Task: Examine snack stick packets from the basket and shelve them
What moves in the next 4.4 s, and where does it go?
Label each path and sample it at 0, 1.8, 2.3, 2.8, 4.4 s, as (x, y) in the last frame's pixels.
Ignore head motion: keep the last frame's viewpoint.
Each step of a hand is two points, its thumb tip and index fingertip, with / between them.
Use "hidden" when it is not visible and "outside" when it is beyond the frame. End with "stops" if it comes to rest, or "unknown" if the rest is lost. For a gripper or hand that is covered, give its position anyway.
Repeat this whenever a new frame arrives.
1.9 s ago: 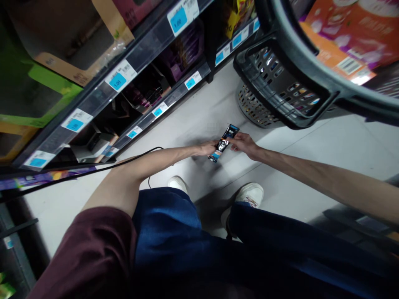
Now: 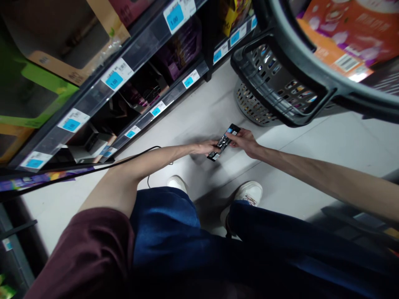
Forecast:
black and blue snack stick packet: (223, 142) hidden hidden (107, 146) hidden
right hand: (223, 134)/(231, 134) (220, 150)/(220, 149) (222, 152)/(224, 152) (220, 152)/(221, 151) (222, 155)/(224, 155)

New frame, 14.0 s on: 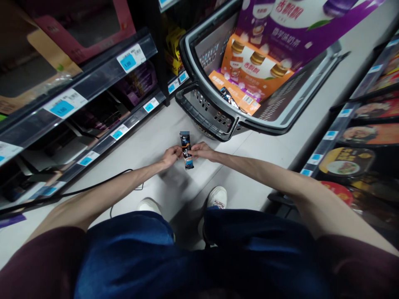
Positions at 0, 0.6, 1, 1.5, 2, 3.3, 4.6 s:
left hand: (184, 150)/(183, 153) (181, 152)/(184, 152) (184, 151)/(182, 153) (187, 153)/(183, 154) (187, 158)/(184, 155) (186, 159)/(183, 157) (187, 161)/(191, 154)
right hand: (186, 153)/(189, 154) (186, 153)/(190, 153) (186, 153)/(188, 154) (186, 150)/(189, 150) (186, 150)/(189, 150) (187, 161)/(188, 155) (186, 151)/(190, 152)

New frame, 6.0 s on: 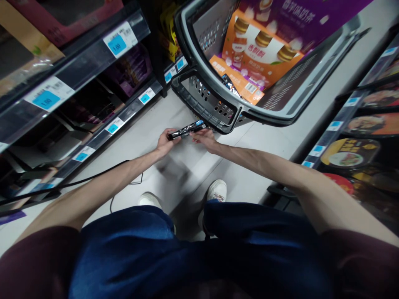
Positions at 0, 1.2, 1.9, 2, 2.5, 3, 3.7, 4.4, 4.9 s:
left hand: (181, 139)/(177, 132) (178, 140)/(174, 135) (178, 140)/(174, 136) (178, 140)/(174, 136) (178, 140)/(174, 136) (182, 146)/(178, 141) (187, 147)/(185, 149) (186, 146)/(184, 148) (182, 147)/(183, 146)

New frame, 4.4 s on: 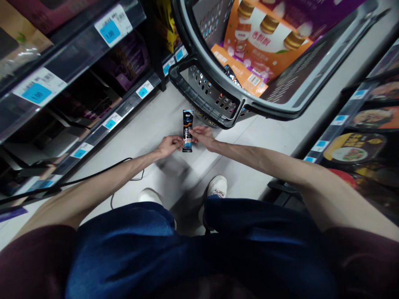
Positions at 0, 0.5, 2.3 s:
black and blue snack stick packet: (188, 130) (188, 131) (11, 192)
left hand: (186, 142)/(184, 144) (181, 143)/(183, 142) outside
right hand: (186, 130)/(190, 132) (188, 130)/(193, 132) (180, 161)/(182, 160)

